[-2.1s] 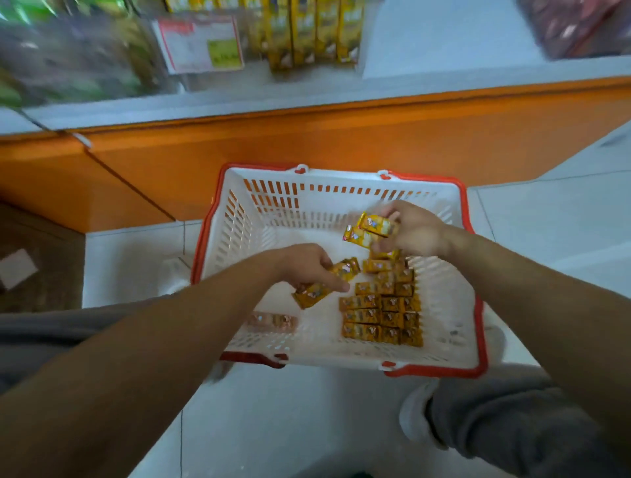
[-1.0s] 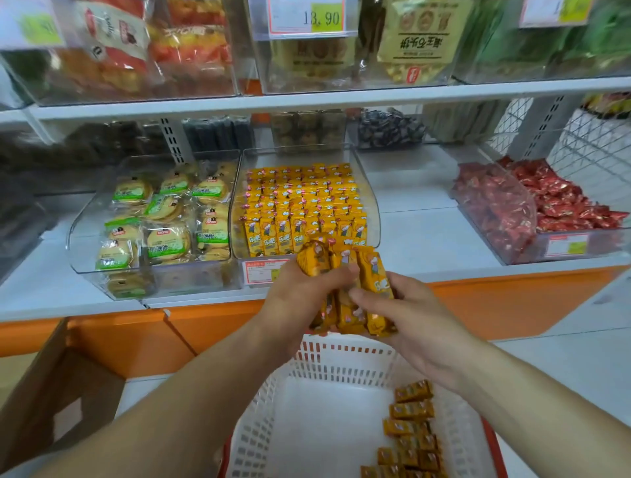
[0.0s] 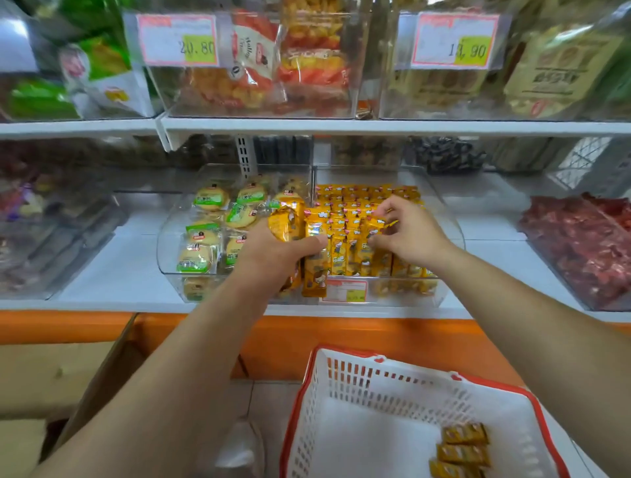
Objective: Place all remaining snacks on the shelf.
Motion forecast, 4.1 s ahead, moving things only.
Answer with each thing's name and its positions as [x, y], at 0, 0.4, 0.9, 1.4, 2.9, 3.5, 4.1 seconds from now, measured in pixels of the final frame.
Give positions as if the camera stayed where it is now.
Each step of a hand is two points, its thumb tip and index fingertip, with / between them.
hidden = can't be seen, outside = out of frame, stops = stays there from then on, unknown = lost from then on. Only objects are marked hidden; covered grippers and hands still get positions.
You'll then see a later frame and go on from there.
yellow snack packet: [373, 241] [367, 259] hidden hidden hidden hidden hidden
yellow snack packet: [315, 261] [317, 267] [370, 280] [448, 287] [363, 260] hidden hidden
yellow snack packet: hidden hidden hidden hidden [335, 252] [466, 265] [438, 318]
bunch of yellow snack packets: [287, 237] [290, 242] [341, 253] [388, 266] [311, 261] [401, 280] [385, 276]
left hand: [326, 236]/[313, 233] [329, 238]/[314, 232] [383, 257]/[373, 249] [421, 260]/[418, 268] [344, 255]/[338, 250] [440, 269]/[432, 259] [422, 270]/[415, 269]
right hand: [366, 243]/[376, 219] [365, 264]/[367, 238] [433, 306]/[435, 295] [438, 305]/[451, 250] [367, 229]/[365, 219] [481, 251]/[478, 249] [431, 333]/[417, 257]

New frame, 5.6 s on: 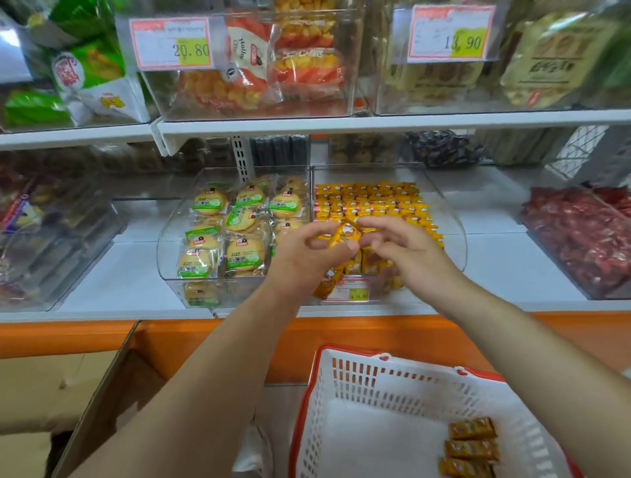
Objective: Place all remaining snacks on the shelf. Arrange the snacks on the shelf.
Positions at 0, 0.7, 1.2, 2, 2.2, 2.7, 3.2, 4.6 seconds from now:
yellow snack packet: [338, 254] [368, 259] [353, 233] [341, 226] [334, 233] [325, 248] [325, 258] [324, 254]
left hand: [359, 242]/[346, 224] [377, 238]/[362, 226] [345, 242]/[325, 220] [331, 273]/[309, 260] stops
right hand: [371, 239]/[355, 223] [384, 267]/[378, 267] [359, 224]/[355, 206] [344, 215]/[340, 197] [348, 224]/[339, 206] [323, 240]/[323, 223] [319, 259]/[323, 242] [323, 273]/[321, 211]

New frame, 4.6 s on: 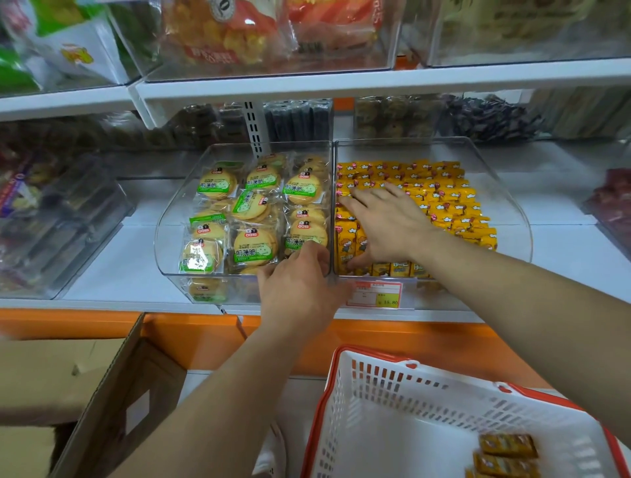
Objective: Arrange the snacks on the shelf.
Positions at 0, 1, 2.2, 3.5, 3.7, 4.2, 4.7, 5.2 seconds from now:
left hand: [351, 275]/[325, 254] [352, 275]/[326, 256] [458, 268]/[472, 193] [474, 442]/[461, 416] outside/[443, 464] outside outside outside
right hand: [343, 270]/[342, 196] [412, 269]/[399, 191] [492, 271]/[505, 230] [521, 448]/[517, 424] [512, 459]/[504, 453] outside/[498, 437] outside/[491, 441] outside/[495, 472]

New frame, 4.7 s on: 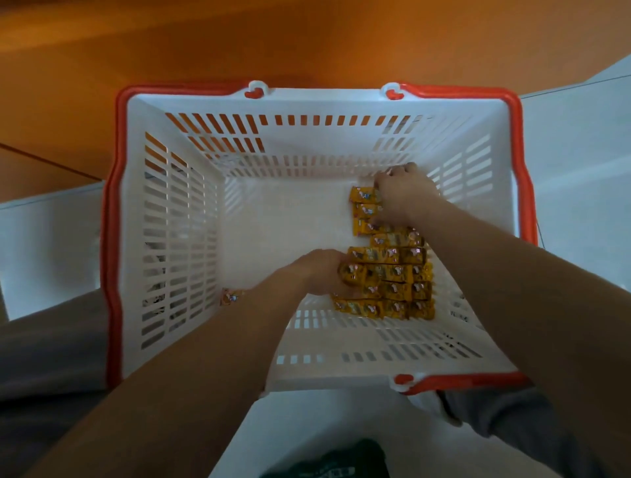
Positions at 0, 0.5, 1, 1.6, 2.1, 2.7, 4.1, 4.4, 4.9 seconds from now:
yellow snack packet: [365, 195] [369, 191] outside hidden hidden hidden hidden hidden hidden
yellow snack packet: [367, 211] [366, 202] [439, 43] hidden hidden hidden hidden hidden hidden
bunch of yellow snack packets: [353, 279] [325, 246] [274, 34] hidden hidden hidden hidden hidden hidden
left hand: [361, 295]/[356, 279] [345, 247]/[333, 241] [350, 1]/[332, 13] unknown
right hand: [369, 221]/[383, 181] [356, 220]/[378, 207] [429, 43]/[394, 22] unknown

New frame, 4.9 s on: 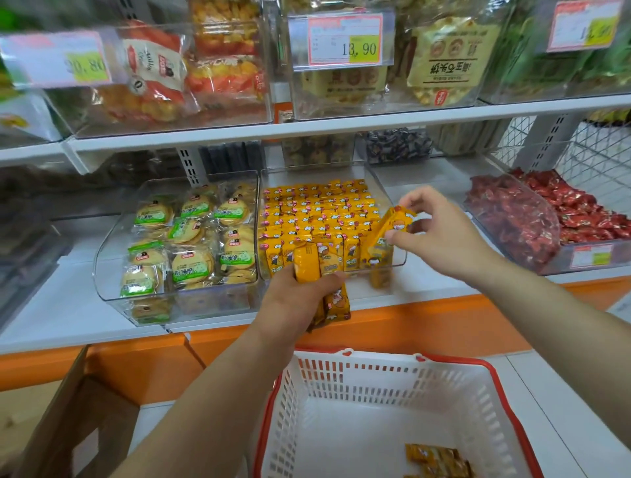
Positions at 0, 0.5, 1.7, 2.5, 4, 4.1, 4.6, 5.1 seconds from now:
yellow snack packet: [385, 234] [366, 257] hidden hidden hidden hidden hidden hidden
yellow snack packet: hidden hidden [400, 274] [376, 236] hidden hidden hidden hidden
yellow snack packet: hidden hidden hidden hidden [383, 293] [385, 285] [357, 297] [345, 226]
left hand: [345, 269]/[336, 269] [340, 266]/[331, 263] [354, 279]/[353, 275] [333, 263]/[313, 258] [397, 318]/[392, 290] [393, 306]/[380, 280] [357, 284]/[350, 276] [318, 272]/[309, 256]
right hand: [383, 234]/[398, 210] [363, 258]/[362, 238] [402, 267]/[428, 262] [381, 231]/[392, 209] [386, 280]/[384, 285] [396, 277]/[389, 268] [369, 288]/[368, 286] [353, 222]/[360, 202]

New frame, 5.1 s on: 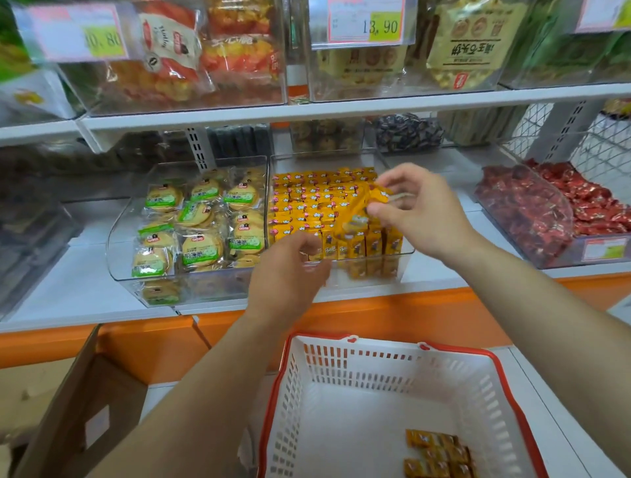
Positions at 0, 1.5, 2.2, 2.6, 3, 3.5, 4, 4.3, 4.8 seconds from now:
bunch of yellow snack packets: hidden outside outside [416, 462] [404, 415] [413, 396] [440, 318] [413, 306] [393, 286]
yellow snack packet: hidden [428, 436] [422, 432] [425, 427] [420, 407] [436, 399] [476, 310] [445, 300] [434, 293]
left hand: [329, 258]/[320, 241] [379, 429]/[369, 418] outside outside/[412, 466] [415, 422]/[393, 403] [417, 383]/[417, 387] [440, 293]/[441, 294] [408, 277]/[413, 283] [402, 269]/[394, 269]
right hand: [365, 207]/[374, 187] [420, 410]/[420, 405] [419, 454]/[432, 434] [411, 430]/[435, 436] [409, 389]/[410, 404] [420, 373]/[413, 391] [445, 304]/[440, 295] [416, 295]/[414, 280] [402, 286]/[405, 276]

